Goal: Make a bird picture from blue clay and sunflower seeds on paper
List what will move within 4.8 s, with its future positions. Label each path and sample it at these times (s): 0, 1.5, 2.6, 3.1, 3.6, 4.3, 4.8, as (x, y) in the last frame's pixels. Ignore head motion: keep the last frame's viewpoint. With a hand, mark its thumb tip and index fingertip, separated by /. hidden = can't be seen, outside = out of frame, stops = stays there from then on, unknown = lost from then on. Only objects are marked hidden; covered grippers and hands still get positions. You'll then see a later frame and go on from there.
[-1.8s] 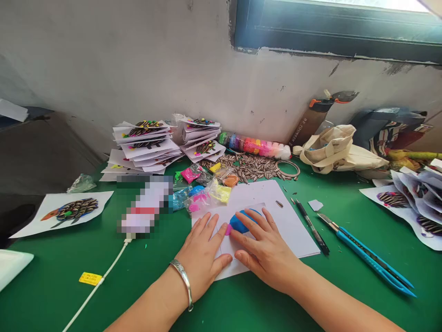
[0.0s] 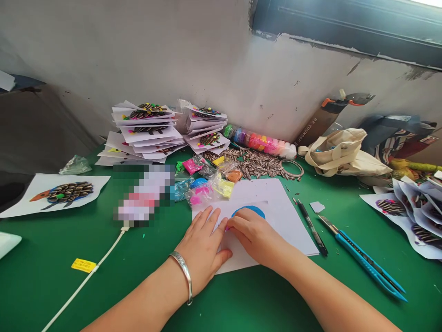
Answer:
right hand: (236, 227)/(232, 235) (259, 207)/(254, 210) (274, 199)/(271, 202) (273, 200)/(270, 203) (261, 213)/(254, 216) (240, 223)/(234, 228) (241, 223)/(235, 228)

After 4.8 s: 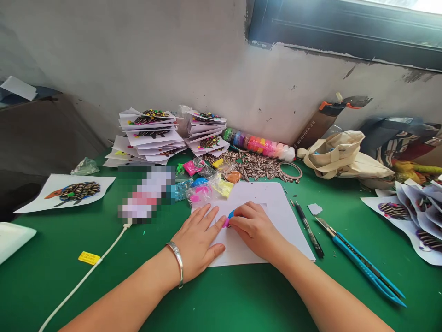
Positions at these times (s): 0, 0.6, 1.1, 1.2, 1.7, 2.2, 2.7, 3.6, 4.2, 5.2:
right hand: (236, 222)/(230, 228) (235, 223)/(229, 229) (234, 223)/(227, 227) (234, 223)/(228, 227) (270, 198)/(264, 199) stops

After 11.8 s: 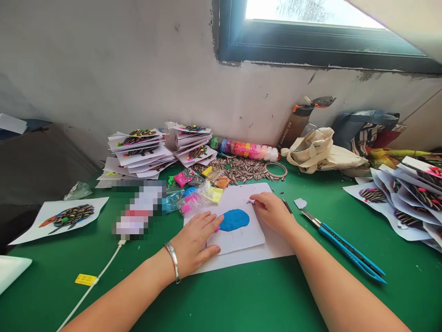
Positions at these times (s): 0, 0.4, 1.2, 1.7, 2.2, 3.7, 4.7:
right hand: (258, 202)/(249, 201) (241, 220)/(229, 217) (247, 233)/(226, 228) (241, 236)/(229, 232) (244, 230)/(236, 222) (248, 227)/(240, 210) (235, 257)/(225, 240)

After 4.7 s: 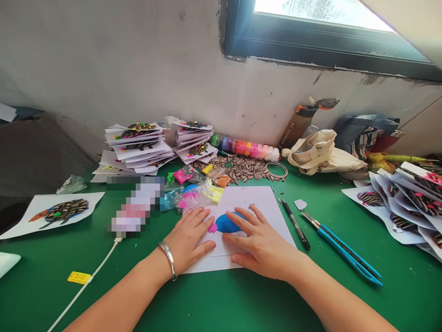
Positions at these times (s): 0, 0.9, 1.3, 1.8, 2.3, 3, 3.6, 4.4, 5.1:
right hand: (235, 257)/(225, 239) (247, 227)/(237, 211) (244, 225)/(236, 209) (244, 222)/(239, 205) (242, 222)/(239, 205) (241, 224)/(237, 209) (223, 231)/(222, 211) (222, 231)/(222, 211) (218, 246)/(214, 218)

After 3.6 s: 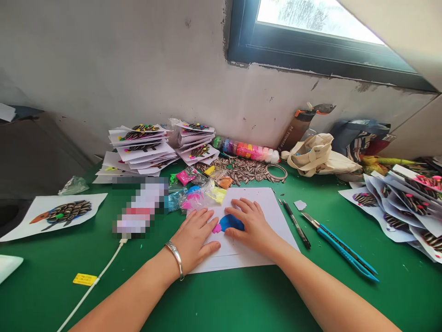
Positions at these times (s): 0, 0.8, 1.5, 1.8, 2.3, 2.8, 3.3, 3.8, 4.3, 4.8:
right hand: (227, 231)/(224, 211) (226, 231)/(225, 212) (222, 246)/(217, 218) (223, 251)/(218, 219) (225, 244)/(221, 221) (226, 240)/(222, 226) (232, 239)/(226, 228) (233, 245)/(226, 229) (236, 244)/(228, 232) (236, 243)/(229, 234)

